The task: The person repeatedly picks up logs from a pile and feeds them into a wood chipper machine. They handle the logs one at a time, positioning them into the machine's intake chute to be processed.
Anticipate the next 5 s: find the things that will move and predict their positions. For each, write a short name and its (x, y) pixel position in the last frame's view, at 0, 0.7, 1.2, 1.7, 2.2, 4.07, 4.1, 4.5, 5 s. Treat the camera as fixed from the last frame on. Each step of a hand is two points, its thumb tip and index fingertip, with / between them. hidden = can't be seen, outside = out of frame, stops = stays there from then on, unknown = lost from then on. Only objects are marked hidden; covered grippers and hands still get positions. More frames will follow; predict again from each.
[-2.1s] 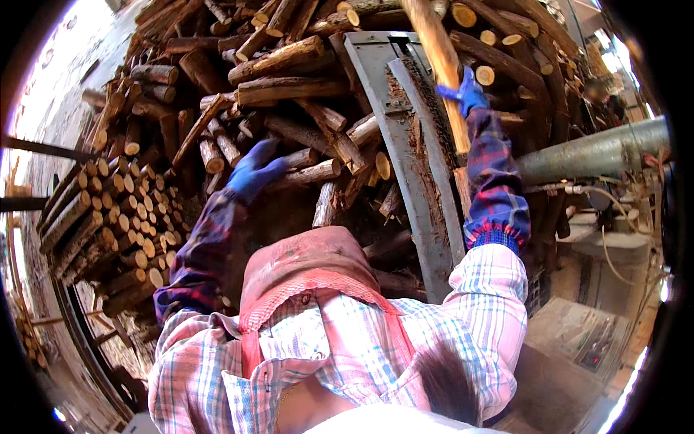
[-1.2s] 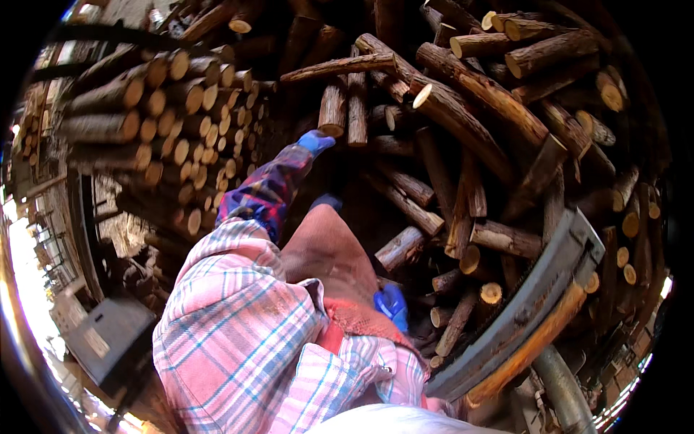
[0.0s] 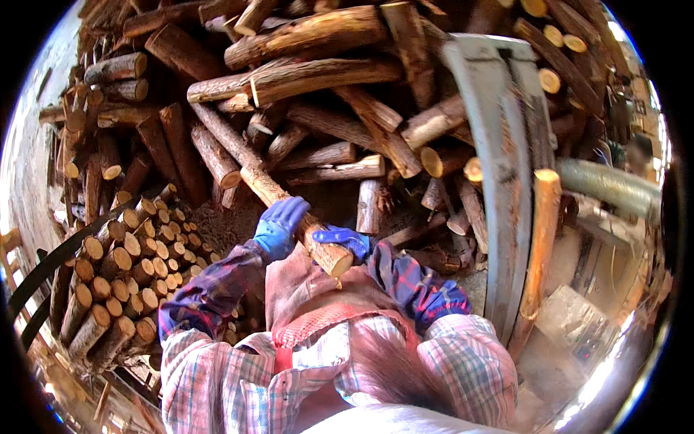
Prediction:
thin brown log: (295, 219) (593, 203) (548, 143) (539, 280) stops
curved log with a pale stripe: (325, 76) (325, 76) (325, 76) (325, 76) (316, 77) (543, 124) (539, 131) (540, 142) (540, 142)
left hand: (294, 223)/(299, 202) (531, 164)/(527, 145) (281, 240)/(273, 237) (269, 181)/(269, 191) (251, 73)/(259, 82) (290, 251)/(286, 250) (286, 261)/(284, 262) (278, 268)/(276, 260) (257, 246)/(261, 244)
right hand: (323, 233)/(309, 239) (549, 181)/(560, 154) (534, 175)/(550, 157) (459, 106)/(480, 79) (461, 97)/(481, 74) (535, 173)/(551, 145) (537, 175)/(554, 149) (490, 192)/(513, 173) (274, 182)/(284, 164)

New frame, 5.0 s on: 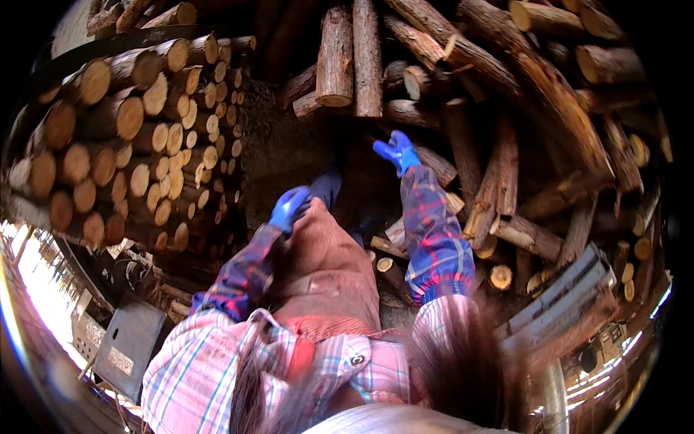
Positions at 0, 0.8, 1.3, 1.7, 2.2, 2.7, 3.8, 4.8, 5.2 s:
curved log with a pale stripe: (564, 331) (564, 331) (564, 331) (564, 331) (564, 331) (528, 369) outside stops
straight reddish-bark log: (367, 56) (373, 210) (539, 336) (524, 356) (465, 430) (467, 386) hidden hidden hidden
thick reddish-bark log: (335, 56) (335, 56) (335, 56) (335, 56) (335, 56) (335, 56) (335, 56) (334, 46) (351, 143)
left hand: (304, 192)/(308, 191) (365, 187)/(375, 188) (519, 377)/(536, 356) (518, 402)/(528, 384) (447, 432)/(464, 422) (462, 380)/(462, 369) (319, 251)/(317, 253) (332, 90)/(336, 85) (312, 131)/(332, 139)
right hand: (374, 146)/(392, 132) (374, 295)/(368, 272) (488, 383)/(514, 363) (474, 387)/(499, 373) (471, 433)/outside (498, 372)/(520, 383) (463, 360)/(492, 353) (334, 72)/(358, 58) (385, 193)/(363, 188)

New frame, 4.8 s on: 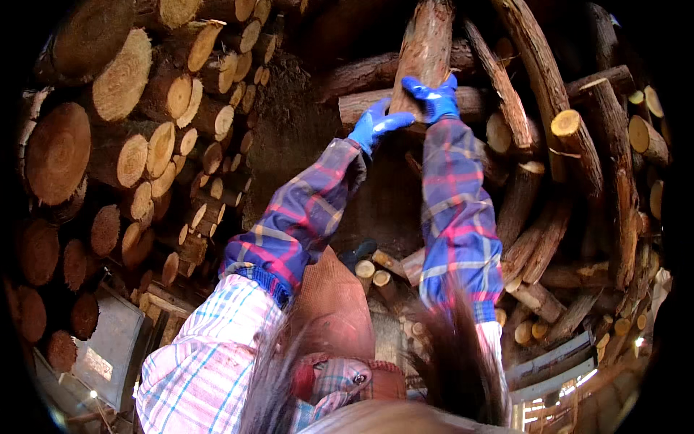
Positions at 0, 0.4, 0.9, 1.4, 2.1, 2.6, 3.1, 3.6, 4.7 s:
thick reddish-bark log: (424, 60) (421, 206) (455, 395) outside (490, 433) (490, 433) (490, 433) (490, 433) hidden
thick log with orange patches: (539, 76) (539, 76) (539, 76) (539, 76) (539, 76) (605, 199) (502, 209) outside outside
rough log with an orange streak: hidden hidden hidden (584, 181) (584, 181) (584, 181) (584, 181) (584, 181) (588, 198)
left hand: (413, 124)/(411, 112) (372, 173)/(388, 183) (477, 368)/(483, 358) outside (447, 300)/(442, 291) (537, 198)/(530, 206) (556, 250)/(553, 248) outside/(537, 428) (569, 205)/(596, 183)
right hand: (408, 91)/(435, 79) (438, 266)/(413, 252) (436, 405)/(464, 377) outside (558, 365)/(574, 336) (617, 269)/(624, 263) (510, 367)/(528, 329) outside/(525, 425) (520, 386)/(537, 389)

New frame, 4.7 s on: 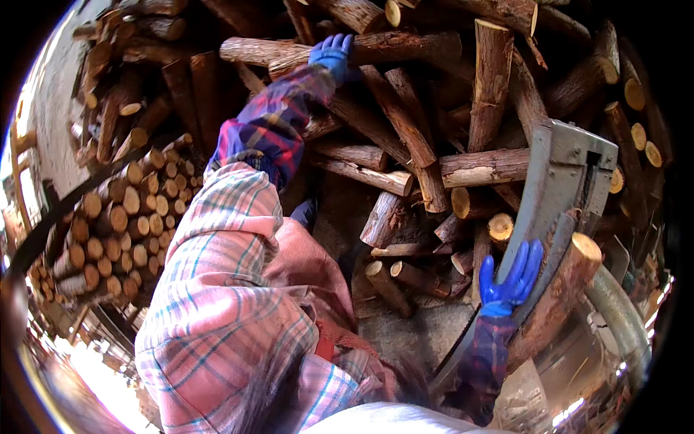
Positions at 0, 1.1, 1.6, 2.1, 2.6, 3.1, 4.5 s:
rough log with an orange streak: (367, 50) (389, 322) (589, 264) (561, 272) stops
splintered pale log: (430, 182) (430, 182) (430, 182) (430, 182) (419, 183) (389, 255) (590, 238)
left hand: (360, 73)/(352, 37) (366, 319)/(417, 334) (351, 316)/(338, 282) (312, 233)/(305, 212) (283, 218)/(281, 212) (382, 231)/(400, 238) (336, 235)/(329, 220)
right hand: (493, 257)/(527, 244) (386, 348)/(403, 301) (574, 274)/(611, 248) (431, 255)/(466, 228) (410, 208)/(435, 197) (389, 309)/(374, 298) (536, 288)/(576, 275)

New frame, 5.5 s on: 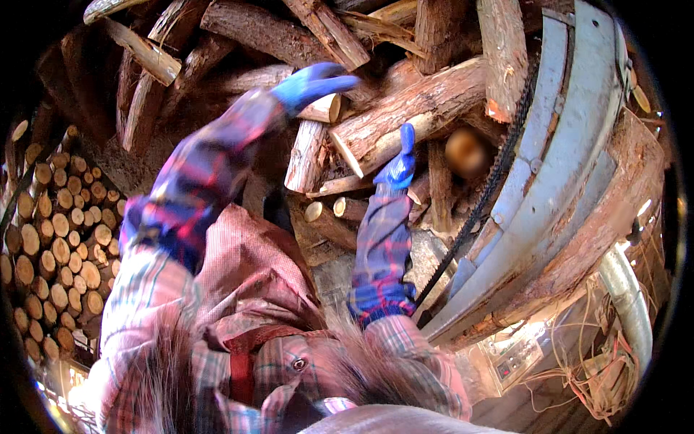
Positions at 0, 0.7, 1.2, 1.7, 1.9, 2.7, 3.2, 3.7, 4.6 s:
thick log with a peeled patch: (410, 114) (334, 229) (537, 357) (622, 138) (619, 159) (646, 208) stops
stout brown log: (439, 33) (439, 33) (439, 33) (439, 33) (439, 33) outside outside (344, 70) (571, 307)
left hand: (345, 84)/(349, 74) (342, 229)/(336, 194) (491, 420)/(560, 399) (387, 291)/(342, 206) (303, 232)/(258, 170) (237, 149)/(227, 137) outside (285, 65)/(307, 58) (588, 377)/(643, 292)
right hand: (407, 130)/(406, 119) (363, 219)/(329, 202) (553, 307)/(568, 227) (630, 162)/(641, 133) (615, 190)/(629, 154) outside outside (395, 70)/(368, 63) (569, 256)/(593, 201)

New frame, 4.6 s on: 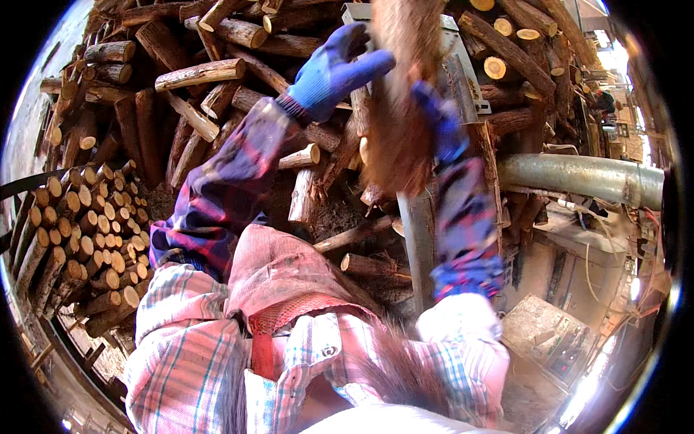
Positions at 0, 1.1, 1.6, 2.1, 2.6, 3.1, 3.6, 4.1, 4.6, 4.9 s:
stout brown log: (403, 92) (401, 69) stops
gray-brown flaky-bark log: hidden (360, 78) (302, 161) (289, 191) (329, 203) (334, 186) (344, 165) (455, 124) (463, 144) (482, 195)
left hand: (371, 57)/(362, 34) (218, 216)/(217, 223) (274, 144)/(285, 151) (273, 162)/(286, 161) (343, 154)/(355, 151) (323, 158)/(333, 153) (315, 132)/(324, 114) (326, 182)/(327, 166) (267, 261)/(267, 255) (247, 277)/(248, 280)
right hand: (397, 90)/(399, 68) (346, 100)/(377, 89) (311, 181)/(312, 180) (303, 225)/(301, 210) (334, 260)/(353, 225) (303, 272)/(341, 234) (335, 280)/(364, 213) (458, 133)/(479, 99) (450, 177)/(471, 160) (293, 309)/(301, 298)

